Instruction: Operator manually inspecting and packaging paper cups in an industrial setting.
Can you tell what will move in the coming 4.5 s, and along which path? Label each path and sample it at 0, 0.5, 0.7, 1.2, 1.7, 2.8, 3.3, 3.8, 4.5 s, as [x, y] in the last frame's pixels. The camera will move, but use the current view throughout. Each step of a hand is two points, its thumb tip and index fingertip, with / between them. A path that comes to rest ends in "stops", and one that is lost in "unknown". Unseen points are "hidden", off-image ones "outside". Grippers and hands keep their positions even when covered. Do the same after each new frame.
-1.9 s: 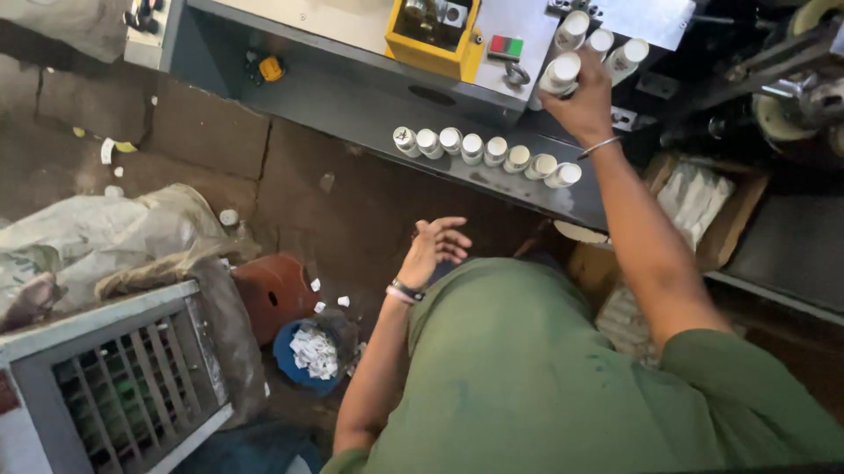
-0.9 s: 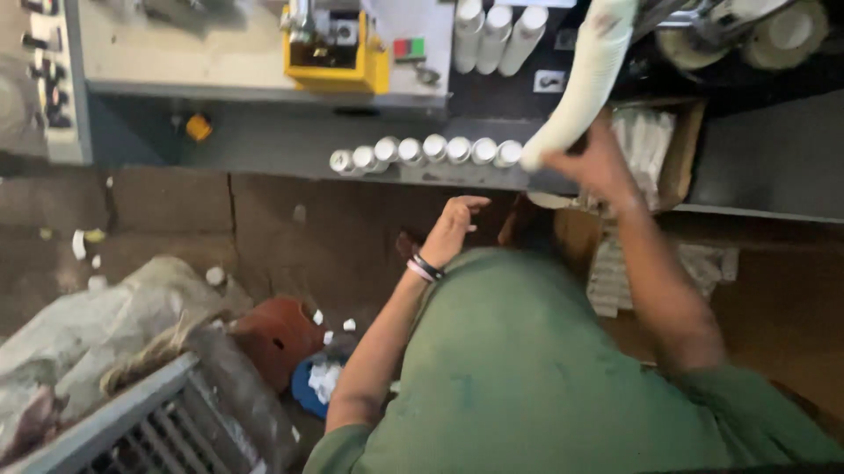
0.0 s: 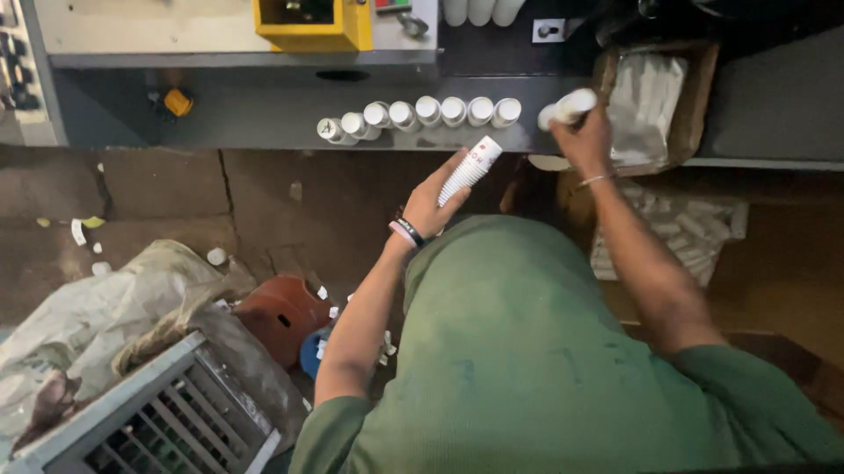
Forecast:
tall white paper cup stack: [468, 171] [484, 182] [471, 183] [490, 186] [489, 202] [466, 212] [434, 195] [456, 163] outside
short white paper cup stack: [567, 109] [541, 117] stops
short white paper cup stack: hidden hidden hidden hidden [610, 139] [572, 121] stops
left hand: [467, 191]/[462, 150] [483, 197]/[478, 160] [478, 203]/[473, 169] [472, 213]/[455, 172] [471, 190]/[479, 177] [425, 179]/[471, 193] [423, 204]/[429, 165] [427, 154]/[458, 147] outside
right hand: [548, 122]/[574, 93] [530, 156]/[527, 148] [552, 128]/[569, 116] [513, 177]/[525, 136] [573, 149]/[602, 126] unknown

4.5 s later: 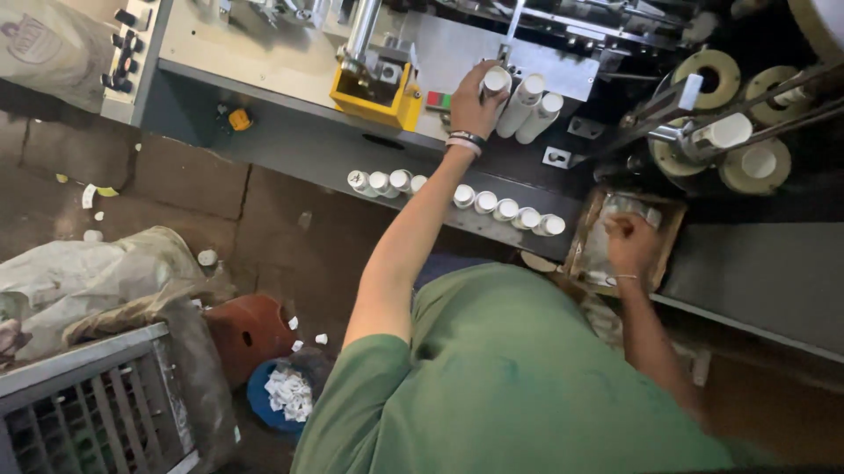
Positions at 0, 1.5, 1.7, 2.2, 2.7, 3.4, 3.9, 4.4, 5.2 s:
short white paper cup stack: [549, 226] [549, 226] [549, 226] [549, 226] [549, 226] [451, 281] [437, 254] hidden hidden
clear plastic sleeve: hidden [401, 257] [409, 294] [401, 397] [493, 298] [450, 291] [438, 257] hidden hidden
left hand: [503, 95]/[492, 63] [407, 286]/[402, 264] [393, 276]/[398, 278] [355, 332]/[374, 350] [475, 269]/[478, 274] [456, 260]/[459, 259] [429, 283]/[422, 253] [475, 311]/[478, 295] [435, 277]/[437, 270]
right hand: [604, 221]/[609, 217] [416, 266]/[422, 261] [419, 270]/[421, 275] [448, 338]/[439, 361] [507, 280]/[503, 283] [479, 263]/[479, 265] [463, 243]/[457, 246] [523, 299]/[525, 292] [554, 217]/[559, 210]

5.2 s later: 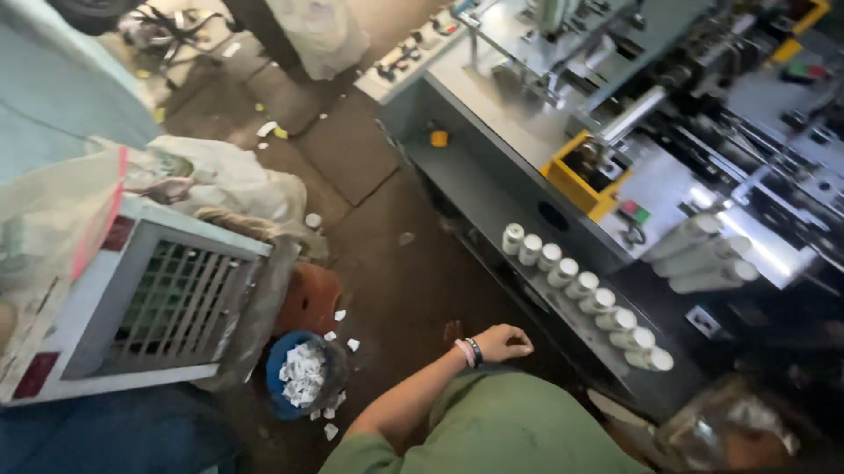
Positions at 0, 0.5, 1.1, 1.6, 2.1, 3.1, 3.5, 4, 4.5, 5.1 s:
short white paper cup stack: [650, 358] [650, 358] [650, 358] [650, 358] [650, 358] [492, 339] [589, 292] hidden hidden hidden
clear plastic sleeve: hidden [559, 351] [562, 314] [519, 371] [531, 360] [495, 335] [600, 295] hidden hidden hidden
left hand: [528, 350]/[529, 346] [548, 355]/[552, 355] [539, 331]/[543, 318] [523, 339]/[510, 353] [545, 336]/[542, 335] [545, 318]/[544, 314] [570, 314]/[588, 287] [517, 376]/[535, 367] [490, 274]/[518, 253] [476, 271]/[494, 291]
right hand: [659, 373]/[665, 370] [579, 340]/[589, 348] [551, 332]/[557, 325] [534, 354]/[527, 368] [531, 377]/[536, 367] [515, 342]/[514, 336] [621, 327]/[618, 330] outside [710, 272]/[769, 232] [707, 255]/[740, 259]

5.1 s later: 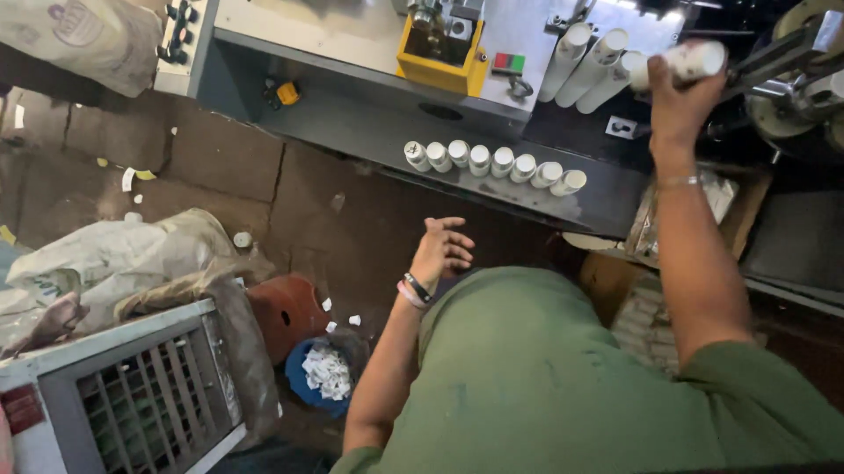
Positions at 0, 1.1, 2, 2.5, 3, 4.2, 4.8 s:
tall white paper cup stack: [609, 84] [624, 207] [526, 238] [521, 227] [497, 229] [541, 244] [541, 243]
short white paper cup stack: hidden hidden [586, 195] [572, 191] [581, 188] [569, 192] [569, 192]
short white paper cup stack: hidden hidden hidden hidden hidden [602, 201] [634, 203]
left hand: [432, 219]/[461, 223] [557, 261]/[568, 208] [523, 250]/[526, 219] [521, 241]/[524, 215] [490, 255]/[494, 240] [532, 243]/[537, 234] [532, 240]/[538, 232]
right hand: [644, 70]/[678, 55] [657, 189]/[671, 135] [571, 197]/[604, 179] [570, 224]/[580, 220] [582, 202]/[600, 184] [590, 214]/[613, 204] [622, 209]/[659, 191]

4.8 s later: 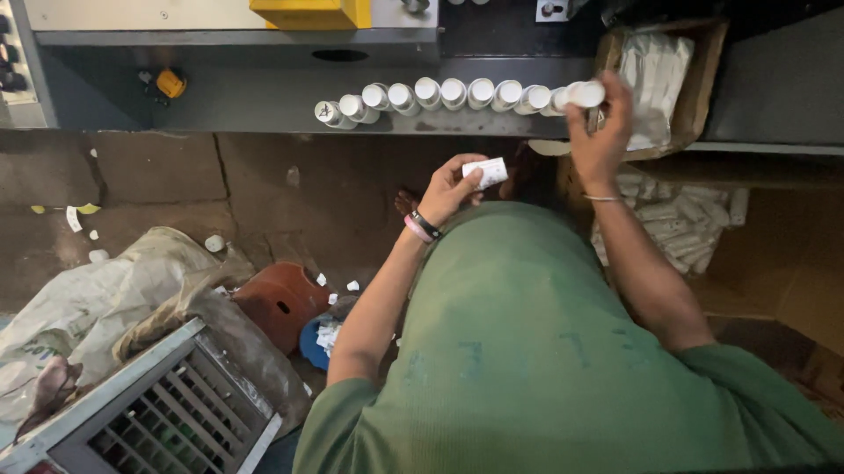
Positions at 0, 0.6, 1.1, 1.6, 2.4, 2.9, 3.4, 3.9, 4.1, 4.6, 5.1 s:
tall white paper cup stack: [484, 174] [455, 168] [389, 139] hidden hidden hidden hidden hidden hidden hidden hidden
short white paper cup stack: [578, 96] [521, 109] [521, 109] [521, 109] [521, 109] [521, 109] [521, 109] hidden hidden hidden hidden
short white paper cup stack: hidden hidden [457, 10] outside hidden hidden hidden hidden hidden hidden hidden
clear plastic sleeve: hidden hidden hidden hidden hidden [605, 132] [619, 111] [445, 165] [401, 167] [382, 190] [436, 216]
left hand: [479, 172]/[486, 162] [426, 147]/[463, 157] [382, 156]/[376, 118] [466, 171]/[489, 182] [484, 176]/[482, 192] [491, 177]/[492, 195] [450, 176]/[452, 171] [425, 175]/[436, 173] [389, 186]/[402, 178] [367, 172]/[368, 160] [368, 189]/[374, 211]
right hand: [566, 108]/[599, 73] outside [476, 0]/outside outside [609, 41]/[614, 34] [623, 98]/[624, 100] [625, 100]/[623, 98] [415, 141]/[445, 135] [400, 157]/[398, 121] [384, 157]/[388, 162] [432, 165]/[431, 180]

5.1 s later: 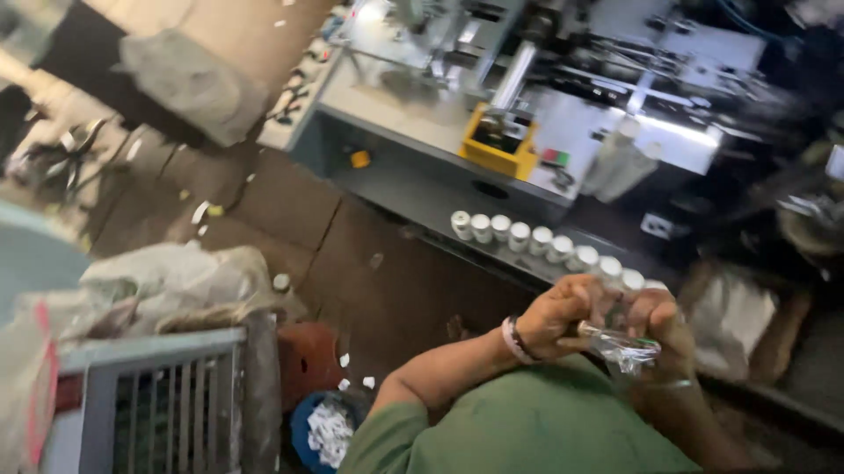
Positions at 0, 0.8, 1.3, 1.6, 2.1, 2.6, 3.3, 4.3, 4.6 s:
short white paper cup stack: hidden [652, 299] [641, 308] [660, 304] [624, 317] [519, 320] [597, 321] hidden hidden
clear plastic sleeve: [620, 346] [656, 315] [629, 337] [648, 342] [618, 330] [523, 319] [598, 330] hidden hidden
clear plastic sleeve: hidden hidden hidden hidden hidden hidden hidden [741, 275] [642, 268]
left hand: [596, 299]/[588, 318] [650, 302]/[654, 294] [627, 306]/[633, 306] [638, 300]/[639, 303] [621, 305]/[624, 305] [559, 269]/[565, 256] [547, 309]/[586, 269] [580, 311]/[576, 304] [660, 274]/[666, 253]
right hand: [617, 306]/[604, 316] [653, 282]/[657, 282] [659, 305]/[650, 307] [675, 298]/[672, 297] [637, 306]/[634, 309] [553, 315]/[551, 308] [596, 317]/[593, 310] [741, 285]/[738, 283] [650, 276]/[650, 264]

